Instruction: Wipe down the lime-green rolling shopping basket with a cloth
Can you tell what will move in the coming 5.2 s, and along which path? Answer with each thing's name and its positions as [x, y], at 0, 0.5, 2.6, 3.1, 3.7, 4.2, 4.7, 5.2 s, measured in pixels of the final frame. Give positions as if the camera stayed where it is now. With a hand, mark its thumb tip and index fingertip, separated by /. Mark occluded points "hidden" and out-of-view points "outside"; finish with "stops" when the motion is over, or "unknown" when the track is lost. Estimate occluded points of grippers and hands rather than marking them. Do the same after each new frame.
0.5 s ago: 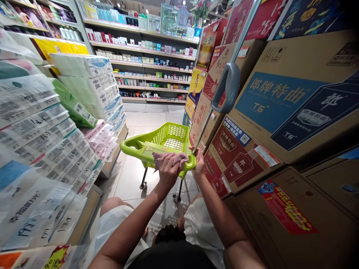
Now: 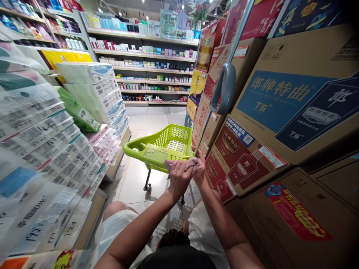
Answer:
lime-green rolling shopping basket: [164, 148] [160, 148] [158, 159] [158, 156] [162, 154] [158, 153] [159, 151] [162, 150]
pink cloth: [184, 165] [197, 134] hidden hidden [115, 181] [111, 181] [127, 167] [133, 156]
left hand: [193, 168]/[193, 167] [198, 140]/[200, 130] unknown

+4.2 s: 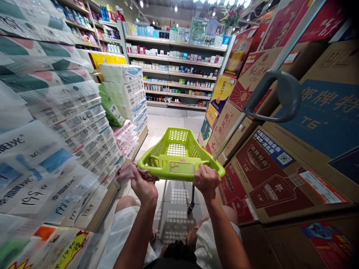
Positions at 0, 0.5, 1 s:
pink cloth: [132, 174] [147, 162] [153, 153]
left hand: [136, 166]/[139, 166] [151, 163]/[149, 165] [158, 155]/[159, 157]
right hand: [200, 169]/[199, 175] [205, 164]/[203, 166] [194, 165]/[190, 158]

